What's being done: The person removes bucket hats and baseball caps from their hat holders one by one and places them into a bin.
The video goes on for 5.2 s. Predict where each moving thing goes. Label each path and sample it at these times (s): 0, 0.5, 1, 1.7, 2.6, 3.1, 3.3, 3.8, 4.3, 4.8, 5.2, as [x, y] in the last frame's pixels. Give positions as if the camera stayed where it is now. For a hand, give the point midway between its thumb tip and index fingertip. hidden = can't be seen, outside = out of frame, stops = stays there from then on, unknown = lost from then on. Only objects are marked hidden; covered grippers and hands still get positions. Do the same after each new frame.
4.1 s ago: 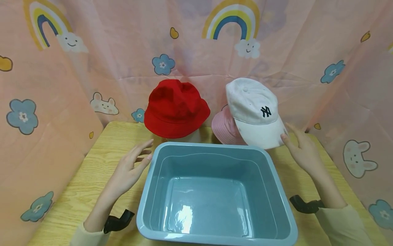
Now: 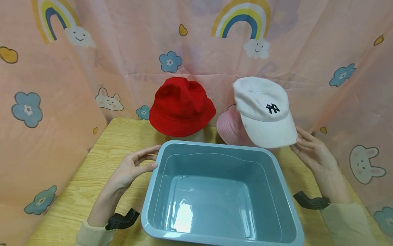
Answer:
white baseball cap: hidden [267, 107] [264, 104] [260, 101] [254, 113] [249, 123] [247, 129] [242, 143] [235, 154] [225, 169] [218, 181]

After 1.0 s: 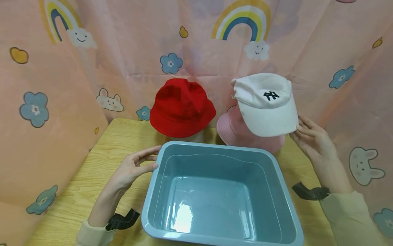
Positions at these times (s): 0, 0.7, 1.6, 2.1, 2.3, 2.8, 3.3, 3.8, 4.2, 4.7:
white baseball cap: [264, 106] [260, 102] [254, 115] [249, 124] [247, 130] [242, 144] [235, 155] [225, 170] [218, 182] [215, 194]

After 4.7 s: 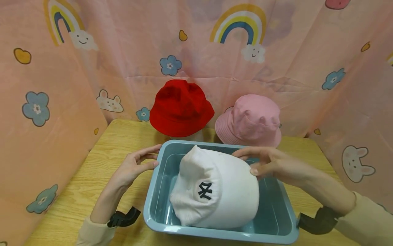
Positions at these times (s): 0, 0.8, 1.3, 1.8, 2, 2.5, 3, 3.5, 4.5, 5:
white baseball cap: [215, 189] [212, 191] [215, 196] [217, 198] [217, 198] [211, 202] stops
right hand: [246, 163] [241, 168] [244, 174] [245, 180] [245, 181] [243, 181] [241, 179] [243, 172] [255, 145] [260, 132]

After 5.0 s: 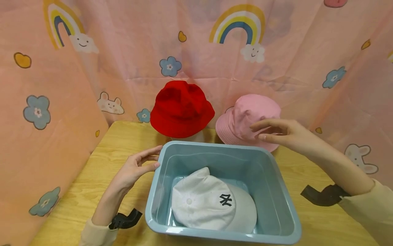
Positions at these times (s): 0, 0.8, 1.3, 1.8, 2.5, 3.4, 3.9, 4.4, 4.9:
right hand: [260, 132] [265, 114] [264, 109] [262, 108] [259, 105] [260, 106] [261, 106] [264, 107] [267, 104]

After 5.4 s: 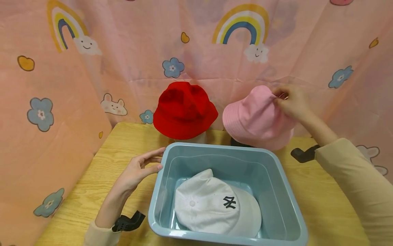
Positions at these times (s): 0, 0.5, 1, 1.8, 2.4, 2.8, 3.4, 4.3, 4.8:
pink bucket hat: [259, 119] [265, 116] [271, 112] [276, 107] [276, 105] [277, 108] [266, 125] [252, 142] [245, 153]
right hand: [278, 97] [284, 92] [292, 86] [302, 80] [303, 78] [307, 77] [299, 90] [282, 109] unknown

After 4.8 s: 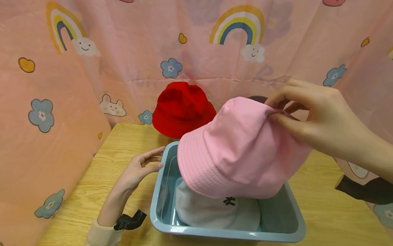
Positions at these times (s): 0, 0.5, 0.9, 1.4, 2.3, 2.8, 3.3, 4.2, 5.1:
pink bucket hat: [243, 150] [236, 162] [231, 171] [221, 179] [216, 189] [214, 194] [213, 196] stops

